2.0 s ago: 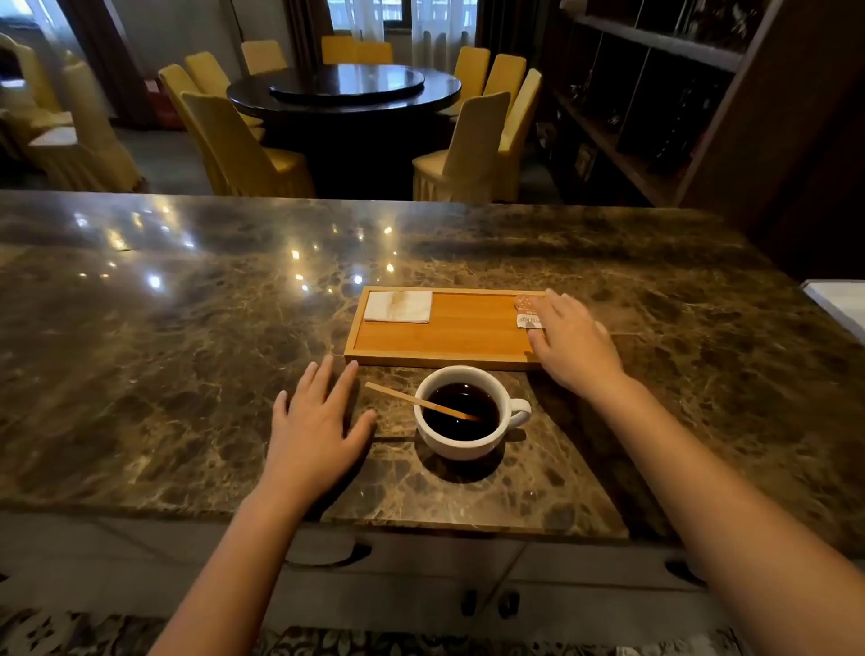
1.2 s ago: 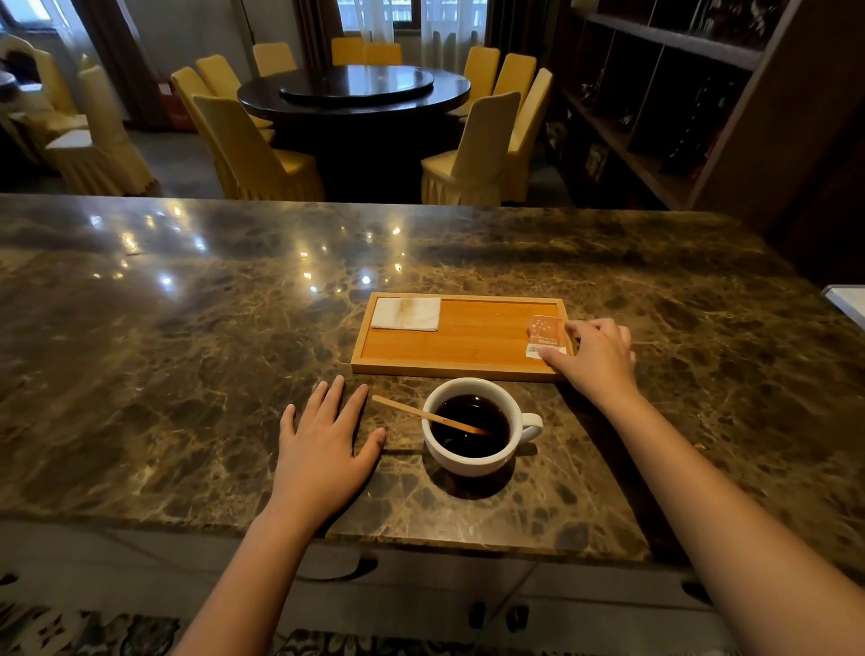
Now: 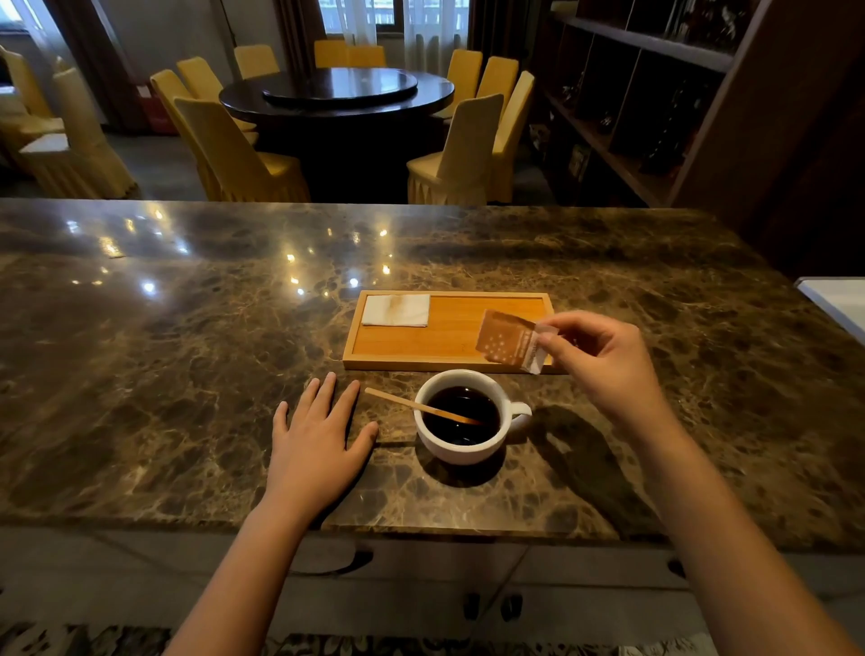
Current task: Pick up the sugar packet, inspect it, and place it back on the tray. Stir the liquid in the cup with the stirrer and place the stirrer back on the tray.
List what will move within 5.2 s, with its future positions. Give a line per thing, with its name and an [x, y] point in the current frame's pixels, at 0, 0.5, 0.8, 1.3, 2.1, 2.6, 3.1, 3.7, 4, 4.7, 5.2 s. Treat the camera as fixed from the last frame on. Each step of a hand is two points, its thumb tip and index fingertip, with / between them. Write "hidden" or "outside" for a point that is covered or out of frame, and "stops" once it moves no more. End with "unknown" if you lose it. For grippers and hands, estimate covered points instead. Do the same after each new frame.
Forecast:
orange and white sugar packet: [511, 341] [488, 363] [516, 333] [541, 299] [523, 315] stops
wooden stirrer: [420, 406] [420, 406] [420, 406] [420, 406] [420, 406] [420, 406] [420, 406] [489, 362] [513, 400] [519, 409] [488, 400]
right hand: [536, 335]/[528, 325] [514, 349]/[503, 338] [530, 344]/[527, 341] [545, 321]/[549, 314] [528, 319]/[529, 298] [521, 326]/[513, 310] [386, 390]/[384, 360] [487, 346]/[476, 337] [518, 390]/[509, 379] [523, 395]/[514, 400] [501, 399]/[486, 395]

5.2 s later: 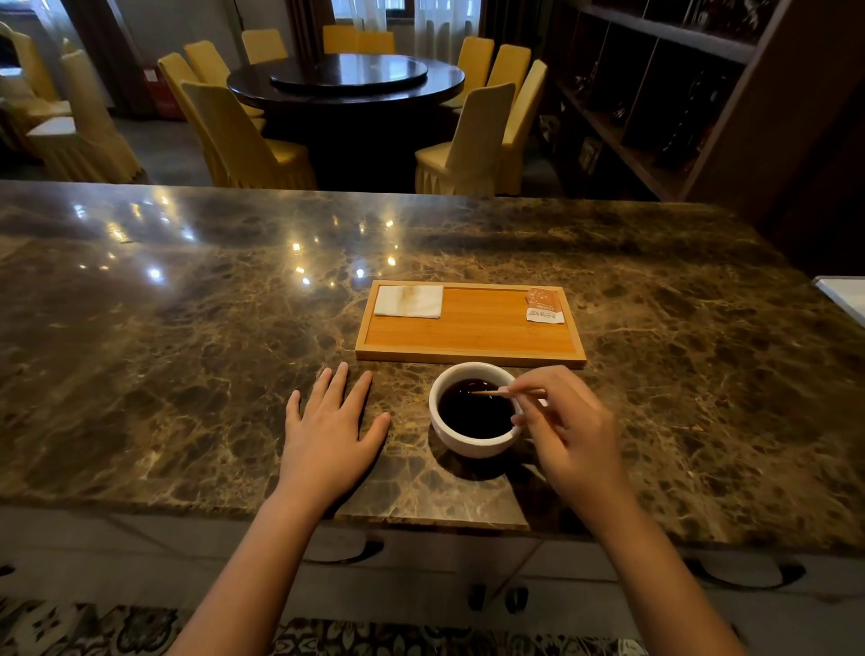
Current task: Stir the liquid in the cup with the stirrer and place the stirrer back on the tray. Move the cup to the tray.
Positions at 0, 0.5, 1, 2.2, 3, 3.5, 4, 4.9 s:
wooden stirrer: [503, 394] [502, 404] [528, 405] [563, 368] [453, 257] [401, 311] [400, 328] [400, 328]
right hand: [519, 393]/[504, 389] [515, 396]/[503, 393] [536, 390]/[525, 397] [588, 342]/[573, 339] [464, 249]/[458, 240] [410, 328]/[399, 318] [417, 346]/[413, 321] [526, 418]/[522, 432]

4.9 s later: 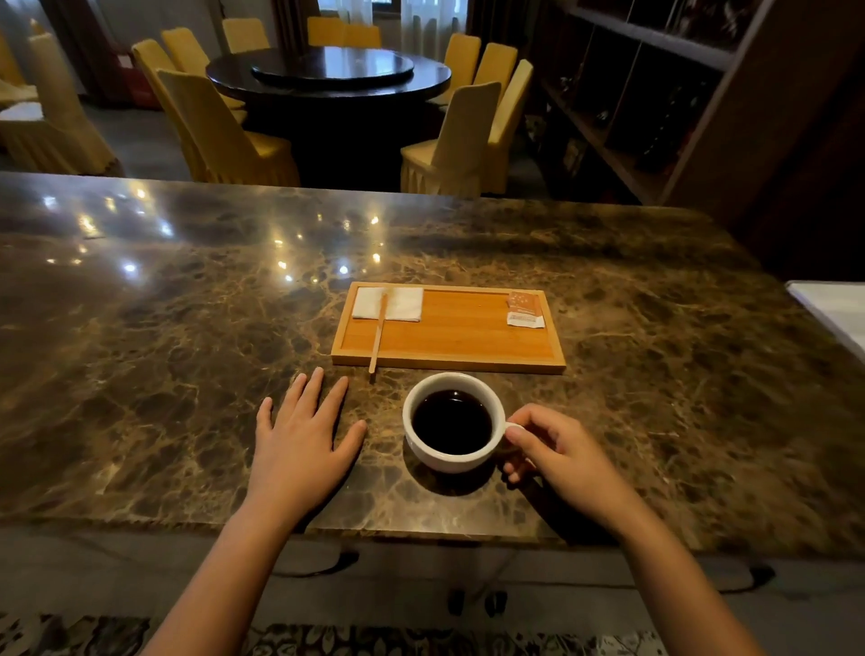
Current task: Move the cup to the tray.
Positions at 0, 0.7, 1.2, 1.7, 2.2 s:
white coffee cup: [454, 423] [467, 331] [471, 293] stops
right hand: [504, 427]/[500, 441] [517, 335]/[507, 352] [516, 293]/[504, 307] [508, 296]/[498, 310] [508, 286]/[503, 292]

